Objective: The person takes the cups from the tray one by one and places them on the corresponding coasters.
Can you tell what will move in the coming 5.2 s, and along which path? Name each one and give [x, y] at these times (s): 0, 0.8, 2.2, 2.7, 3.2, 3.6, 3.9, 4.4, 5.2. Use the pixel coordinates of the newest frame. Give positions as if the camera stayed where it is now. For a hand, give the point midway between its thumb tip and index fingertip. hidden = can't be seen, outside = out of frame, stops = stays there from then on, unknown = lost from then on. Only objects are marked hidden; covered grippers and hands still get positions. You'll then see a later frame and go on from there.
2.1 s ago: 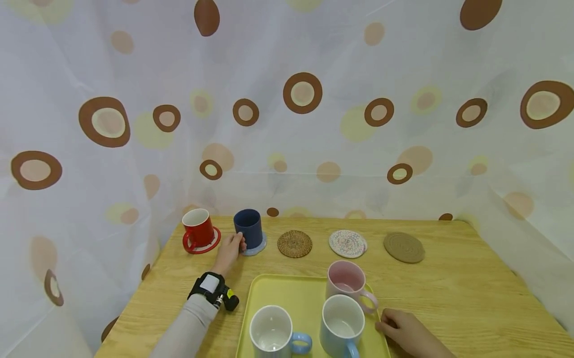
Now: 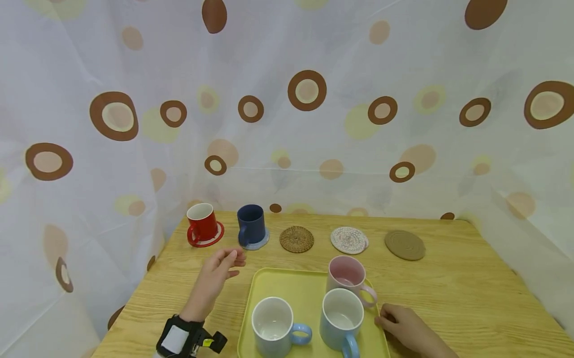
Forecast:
pink mug: [347, 275] [347, 275] [347, 275] [346, 275] [346, 275] [347, 275] [347, 275] [347, 261] [322, 217]
left hand: [248, 248] [263, 282] [256, 285] [256, 285] [255, 284] [254, 282] stops
right hand: [381, 318] [381, 314] [365, 287] [366, 288] [369, 289] [370, 289] [370, 288] [371, 269] [345, 223]

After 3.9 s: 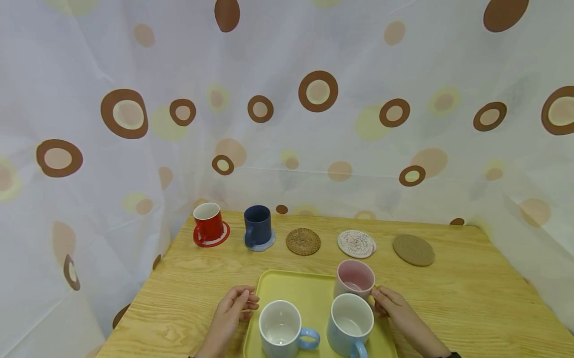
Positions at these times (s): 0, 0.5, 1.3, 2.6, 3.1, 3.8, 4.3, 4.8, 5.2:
pink mug: [355, 279] [356, 265] [330, 220] [306, 218] [307, 222] stops
right hand: [379, 294] [381, 275] [354, 226] [323, 224] [320, 232] [311, 230] [309, 233] stops

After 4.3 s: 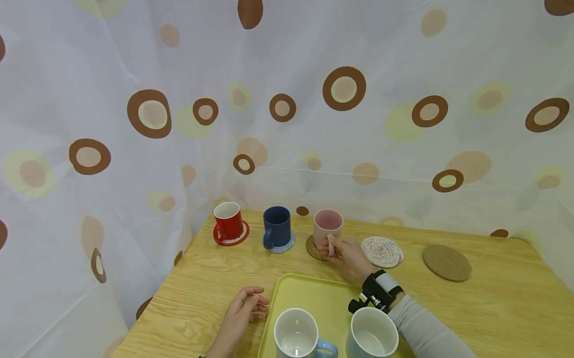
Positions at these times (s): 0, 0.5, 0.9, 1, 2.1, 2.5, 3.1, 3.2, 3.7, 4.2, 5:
left hand: [268, 286] [268, 286] [268, 286] [268, 286] [270, 287] [271, 288] [274, 292] [275, 293] [284, 304] [290, 310] [291, 311]
right hand: [330, 238] [328, 238] [327, 238] [328, 238] [340, 237] [359, 233] [402, 236] [410, 239] [434, 255] [431, 286] [407, 349]

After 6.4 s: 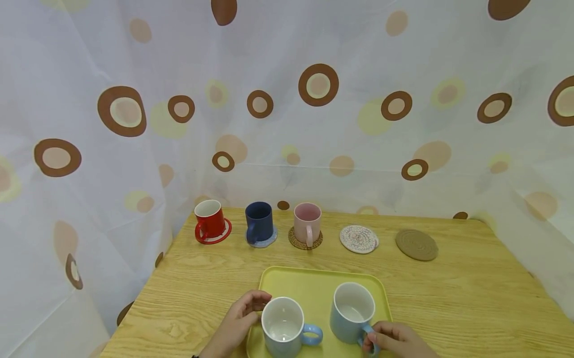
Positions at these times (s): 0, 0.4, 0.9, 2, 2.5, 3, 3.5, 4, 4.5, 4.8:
light blue mug with white inside: [352, 312] [352, 310] [352, 306] [361, 288] [371, 251] [371, 227] [369, 219] [362, 218] stops
left hand: [276, 299] [275, 299] [273, 297] [273, 297] [274, 297] [264, 294] [263, 301] [264, 307] stops
right hand: [371, 332] [371, 329] [375, 321] [389, 291] [398, 258] [396, 233] [389, 223] [381, 224] [377, 226] [376, 227]

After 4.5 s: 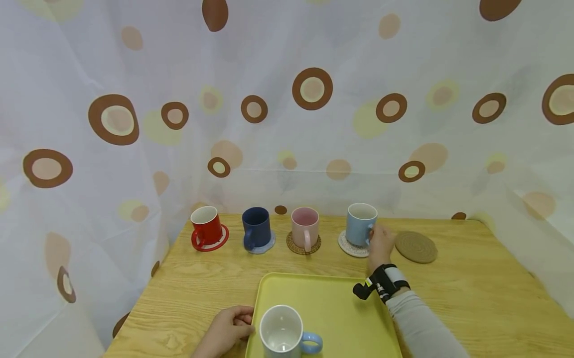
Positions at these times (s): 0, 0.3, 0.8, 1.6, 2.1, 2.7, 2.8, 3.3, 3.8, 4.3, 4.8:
right hand: [376, 228] [374, 230] [372, 233] [369, 235] [374, 235] [390, 228] [390, 226] [369, 234] [331, 276] [315, 317] [313, 332]

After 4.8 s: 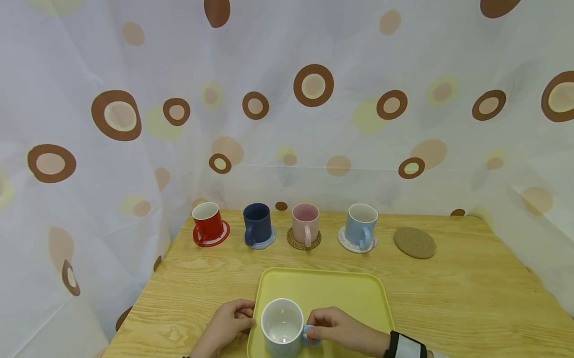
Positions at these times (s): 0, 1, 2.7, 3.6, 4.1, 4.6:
light blue mug with white inside: [283, 327] [282, 327] hidden [433, 222] [434, 222] [428, 225]

